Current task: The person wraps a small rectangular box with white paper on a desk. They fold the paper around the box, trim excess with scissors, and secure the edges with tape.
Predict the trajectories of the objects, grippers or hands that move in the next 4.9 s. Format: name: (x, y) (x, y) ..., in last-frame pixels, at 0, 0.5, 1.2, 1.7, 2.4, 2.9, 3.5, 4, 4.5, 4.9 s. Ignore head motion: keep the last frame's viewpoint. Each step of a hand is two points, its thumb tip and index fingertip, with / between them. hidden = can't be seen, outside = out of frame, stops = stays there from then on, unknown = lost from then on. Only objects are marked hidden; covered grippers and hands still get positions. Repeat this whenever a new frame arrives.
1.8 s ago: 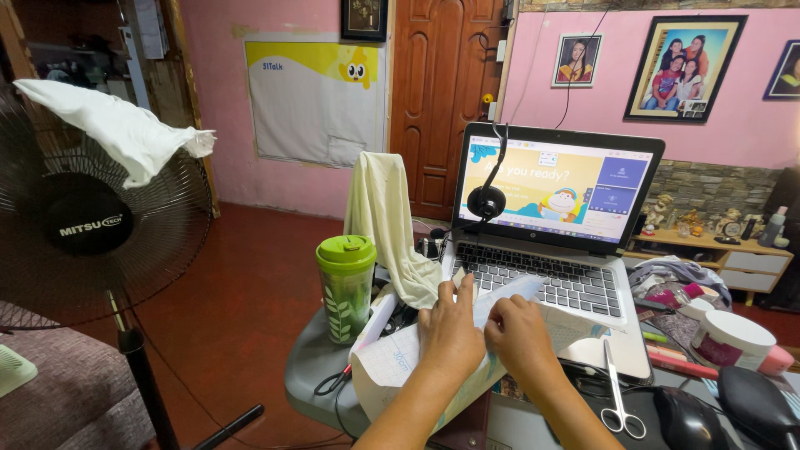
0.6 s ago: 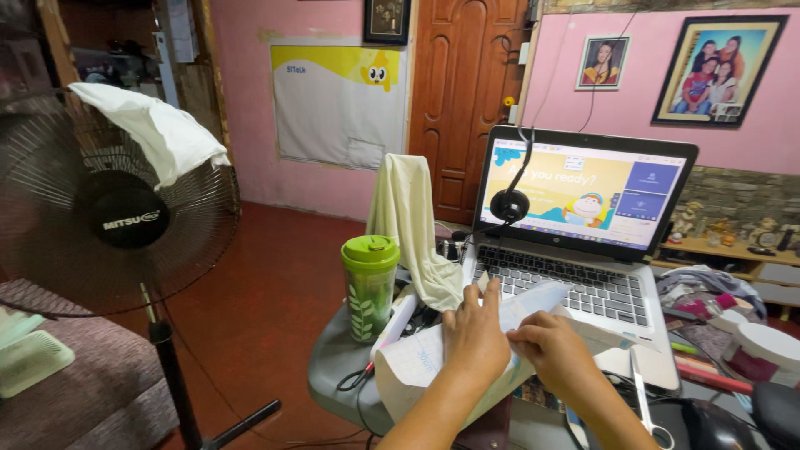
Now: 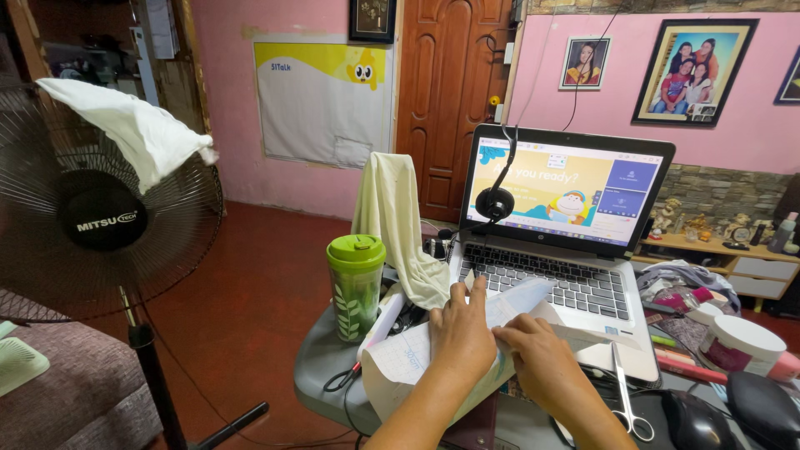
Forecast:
box wrapped in white paper: (444, 349) (445, 348) (447, 346) (448, 346) (449, 344) (449, 342) (449, 340) (450, 343) (457, 345) (465, 351)
left hand: (488, 333)/(480, 279) (491, 331)/(480, 278) (483, 331)/(491, 279) (501, 333)/(509, 283) (508, 320)/(510, 271) (510, 314)/(510, 269) (505, 311)/(509, 270) (509, 314)/(516, 272) (523, 325)/(518, 272) (508, 369)/(513, 281)
right hand: (517, 354)/(493, 332) (513, 373)/(494, 323) (546, 357)/(532, 332) (558, 333)/(553, 310) (544, 307)/(537, 301) (539, 315)/(532, 315) (532, 310)/(521, 301) (524, 316)/(524, 307) (529, 326)/(525, 314) (534, 329)/(539, 312)

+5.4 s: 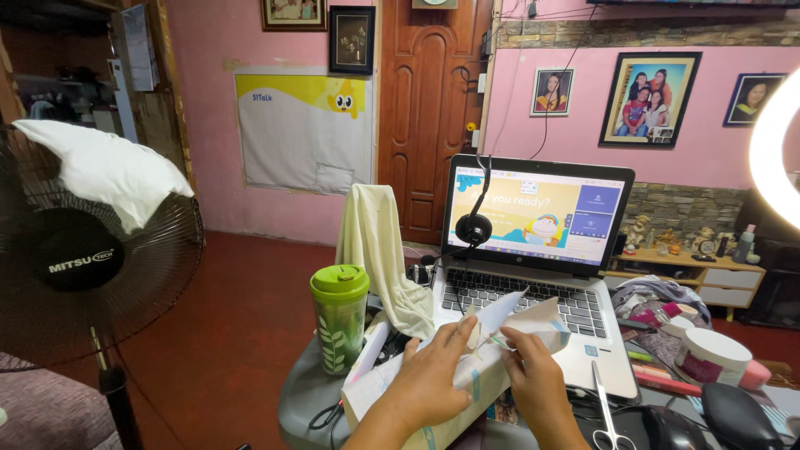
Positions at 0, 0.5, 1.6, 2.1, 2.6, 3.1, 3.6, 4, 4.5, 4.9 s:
box wrapped in white paper: (448, 371) (449, 373) (448, 385) (444, 387) (438, 380) (451, 377) (449, 376) (454, 374) stops
small scrap of white paper: hidden hidden hidden (510, 348) (531, 340) (555, 365) (563, 367) (555, 369) (554, 372) (562, 381)
left hand: (464, 401)/(469, 317) (475, 399)/(463, 308) (478, 400)/(480, 310) (498, 391)/(491, 301) (481, 385)/(490, 307) (478, 378)/(478, 306) (488, 381)/(492, 313) stops
right hand: (503, 354)/(504, 331) (502, 353)/(494, 332) (501, 363)/(491, 332) (514, 343)/(521, 319) (529, 353)/(538, 328) (560, 367)/(572, 349) (571, 378)/(566, 364) (567, 375)/(565, 366) (564, 363)/(569, 363) (572, 340)/(572, 357)

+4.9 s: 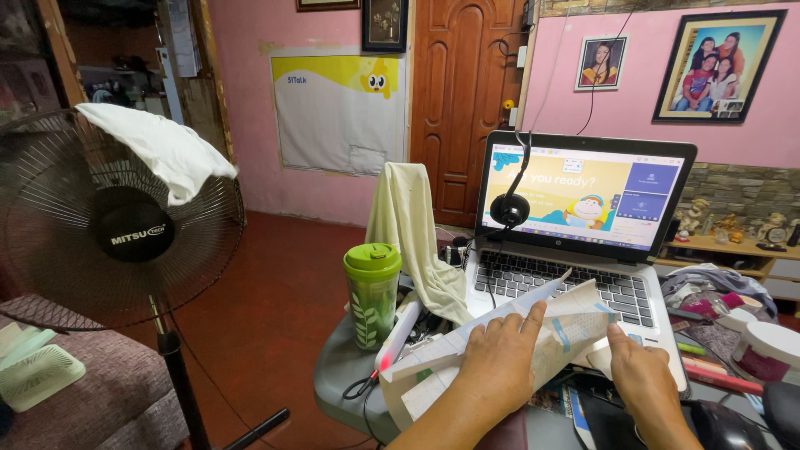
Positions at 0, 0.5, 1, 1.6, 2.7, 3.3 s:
box wrapped in white paper: (492, 355) (498, 357) (506, 359) (499, 326) (508, 347) (518, 358)
left hand: (521, 368)/(536, 301) (511, 385)/(489, 340) (472, 413)/(470, 341) (510, 376)/(479, 327) (476, 368)/(489, 347) (472, 363)/(488, 340)
right hand: (616, 328)/(615, 347) (531, 361)/(528, 333) (500, 373)/(500, 348) (517, 372)/(517, 333) (536, 400)/(519, 357) (542, 397)/(521, 359)

